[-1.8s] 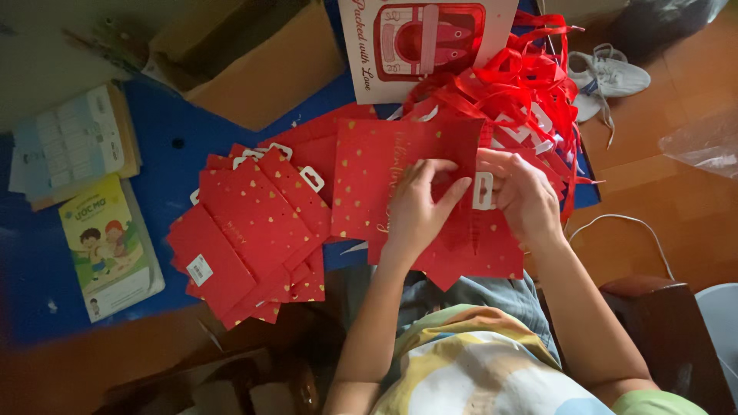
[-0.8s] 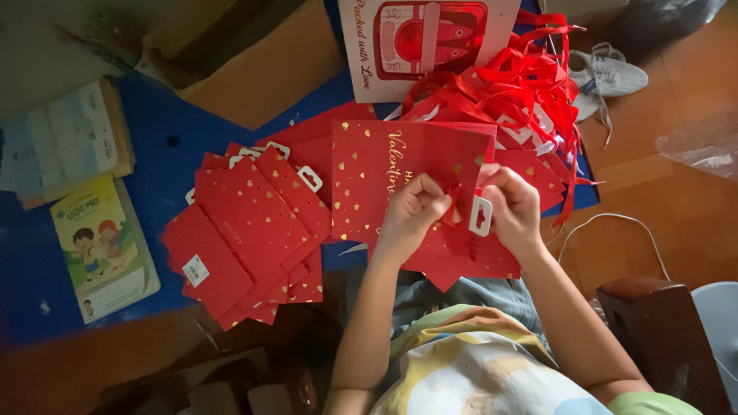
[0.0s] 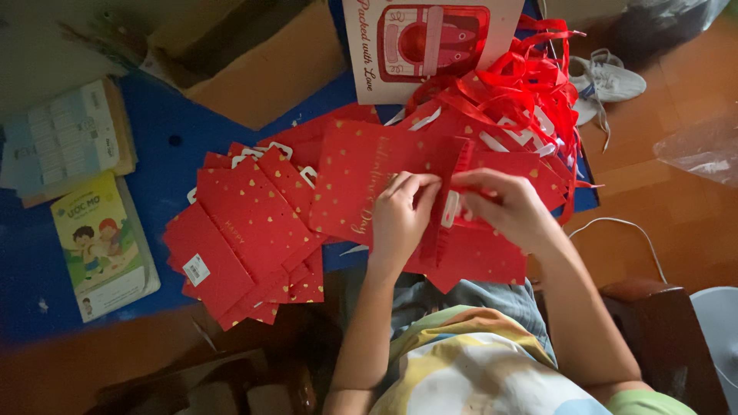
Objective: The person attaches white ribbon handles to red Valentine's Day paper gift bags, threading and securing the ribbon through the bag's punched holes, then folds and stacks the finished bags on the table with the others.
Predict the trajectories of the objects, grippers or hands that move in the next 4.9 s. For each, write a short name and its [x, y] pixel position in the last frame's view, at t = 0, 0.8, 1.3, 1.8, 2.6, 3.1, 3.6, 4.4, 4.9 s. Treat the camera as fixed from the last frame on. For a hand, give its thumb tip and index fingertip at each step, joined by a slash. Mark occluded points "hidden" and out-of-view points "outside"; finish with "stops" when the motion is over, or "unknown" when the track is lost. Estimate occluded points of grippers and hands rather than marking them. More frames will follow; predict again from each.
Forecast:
red Valentine's gift bag: [390, 189] [394, 195] [392, 197] [391, 200] [387, 203] [390, 202] stops
red ribbon handle: [433, 194] [436, 203] [432, 200] [428, 200] [421, 194] [427, 194] [433, 189] [413, 205] [422, 213]
left hand: [434, 184]/[433, 179] [426, 191]/[425, 190] [446, 200]/[431, 177] [428, 185]/[421, 186] [427, 187]/[419, 182] [440, 189]/[432, 184] [457, 196]/[442, 178] [433, 186]/[428, 188] [452, 194]/[445, 184]
right hand: [469, 200]/[456, 184] [468, 203]/[464, 186] [463, 202]/[461, 192] [461, 203]/[460, 192] [459, 206]/[458, 196] [464, 204]/[461, 192] [466, 207]/[463, 195] [465, 206]/[461, 195] [472, 201]/[472, 186]

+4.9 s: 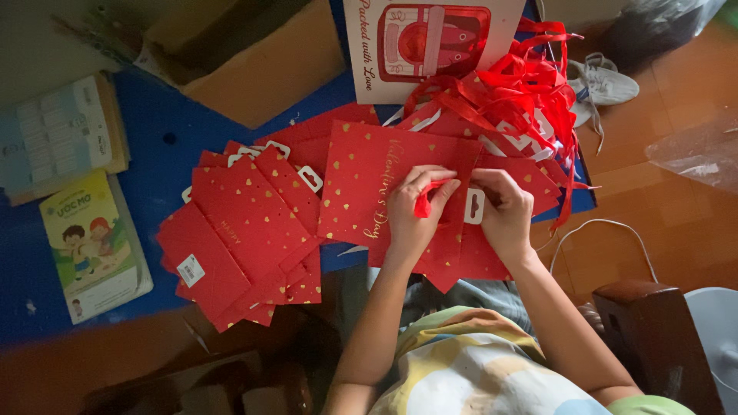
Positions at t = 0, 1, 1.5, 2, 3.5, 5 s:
red Valentine's gift bag: [397, 190] [399, 187] [405, 188] [419, 186] [431, 195] [446, 200]
red ribbon handle: [424, 201] [423, 204] [419, 204] [351, 172] [416, 206] [425, 212]
left hand: [455, 181]/[448, 171] [444, 175]/[434, 177] [442, 175]/[438, 173] [361, 183]/[338, 177] [494, 205]/[477, 214] [498, 215]/[496, 208]
right hand: [474, 189]/[475, 174] [467, 185]/[467, 177] [461, 210]/[463, 179] [485, 191]/[494, 154] [508, 201]/[509, 195] [514, 216]/[512, 206]

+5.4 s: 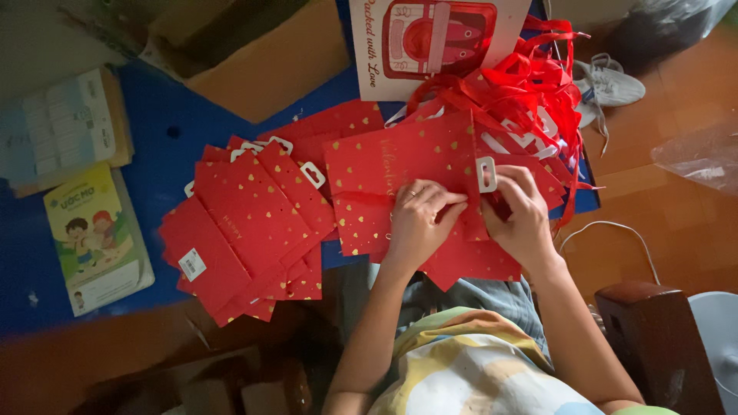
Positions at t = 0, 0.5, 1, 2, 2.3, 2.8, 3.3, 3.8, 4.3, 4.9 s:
red Valentine's gift bag: [404, 184] [411, 189] [418, 191] [404, 182] [402, 181] [402, 180] [400, 181] [406, 183] [404, 184] [410, 187]
red ribbon handle: [378, 198] [387, 204] [394, 206] [384, 198] [384, 197] hidden hidden hidden hidden [500, 215]
right hand: [483, 204]/[486, 181] [490, 207]/[493, 199] [490, 214]/[490, 199] [488, 201]/[496, 198] [483, 207]/[486, 189] [489, 199]/[494, 187] [484, 200]/[485, 190] [487, 210]/[486, 196] [485, 211]/[483, 196] [489, 209]/[493, 200]

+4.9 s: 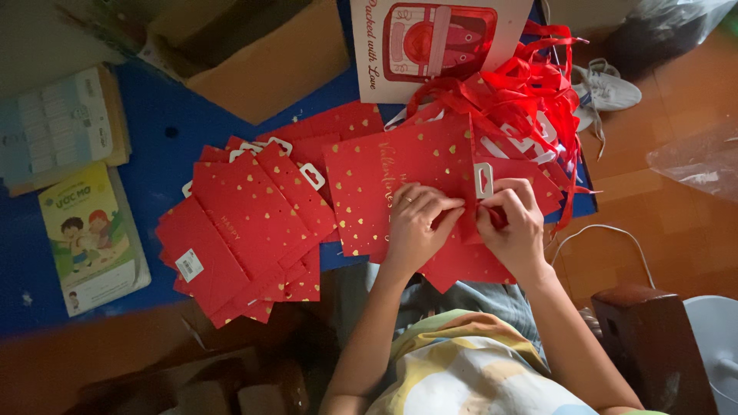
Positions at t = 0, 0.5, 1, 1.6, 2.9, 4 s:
red Valentine's gift bag: [404, 187] [396, 183] [401, 185] [403, 185] [419, 200] [385, 193]
red ribbon handle: [494, 216] [490, 210] hidden hidden hidden [478, 119]
left hand: [459, 210]/[456, 203] [450, 205]/[448, 197] [456, 210]/[454, 201] [457, 211]/[455, 202] [482, 221]/[476, 214] [435, 208]/[425, 189]
right hand: [482, 210]/[486, 201] [478, 204]/[481, 193] [479, 211]/[481, 192] [481, 211]/[483, 198] [494, 222]/[494, 211] [478, 121]/[479, 97]

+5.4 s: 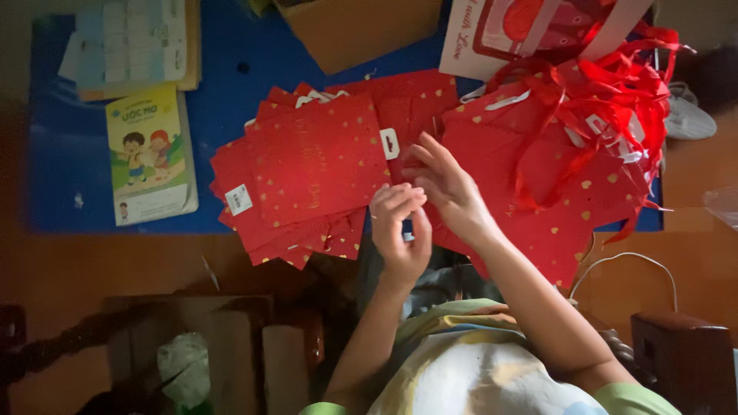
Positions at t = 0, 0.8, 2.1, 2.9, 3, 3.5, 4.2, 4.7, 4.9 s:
red Valentine's gift bag: [519, 213] [510, 195] [483, 170] [338, 144] stops
red Valentine's gift bag: hidden hidden [561, 184] [561, 184] [561, 184] [550, 166] [513, 163] [497, 172] [494, 177]
pile of red ribbons: [605, 104] [621, 100] stops
white ribbon handle: hidden hidden [581, 143] [581, 143] [581, 143] [581, 143] [539, 173] [511, 198] [506, 200]
left hand: [418, 206]/[420, 199] [528, 230]/[517, 177] [511, 217]/[511, 186] [449, 208]/[452, 199] [473, 208]/[477, 193] [538, 245]/[543, 187] [521, 188]/[523, 149] [511, 183]/[513, 156] [503, 184]/[510, 158]
right hand: [421, 183]/[420, 135] [553, 137]/[556, 116] [526, 213]/[569, 162] [452, 157]/[452, 124] [494, 167]/[486, 147] [579, 178]/[593, 150] [558, 199]/[570, 167] [534, 192]/[534, 152] [521, 195]/[522, 166]

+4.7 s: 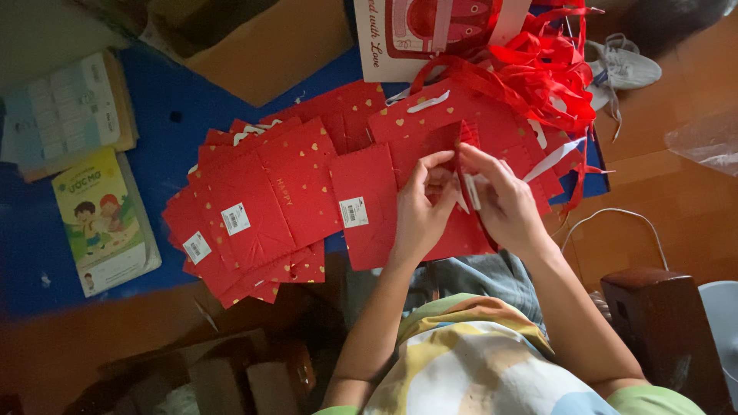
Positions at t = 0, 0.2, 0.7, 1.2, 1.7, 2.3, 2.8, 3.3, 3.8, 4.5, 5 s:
red Valentine's gift bag: [409, 198] [408, 203] [409, 202] [391, 210] [387, 208] [395, 184] stops
white ribbon handle: [459, 196] [455, 199] [451, 205] [445, 198] [446, 211] [442, 173] [442, 167] [442, 164] [433, 161] [431, 160] [430, 171]
left hand: [454, 182]/[449, 155] [447, 186]/[446, 159] [442, 197]/[443, 172] [446, 193]/[442, 164] [444, 182]/[442, 175] [452, 172]/[444, 150] [450, 165]/[443, 150] [455, 162]/[447, 148] [432, 154]/[429, 152] [452, 160]/[440, 147] [449, 159]/[441, 158]
right hand: [478, 186]/[465, 149] [468, 191]/[459, 163] [473, 184]/[469, 177] [488, 183]/[472, 166] [476, 184]/[464, 163] [482, 180]/[476, 157] [481, 178]/[471, 159] [482, 178]/[475, 158] [484, 178]/[472, 159] [487, 178]/[476, 157] [489, 176]/[478, 155]

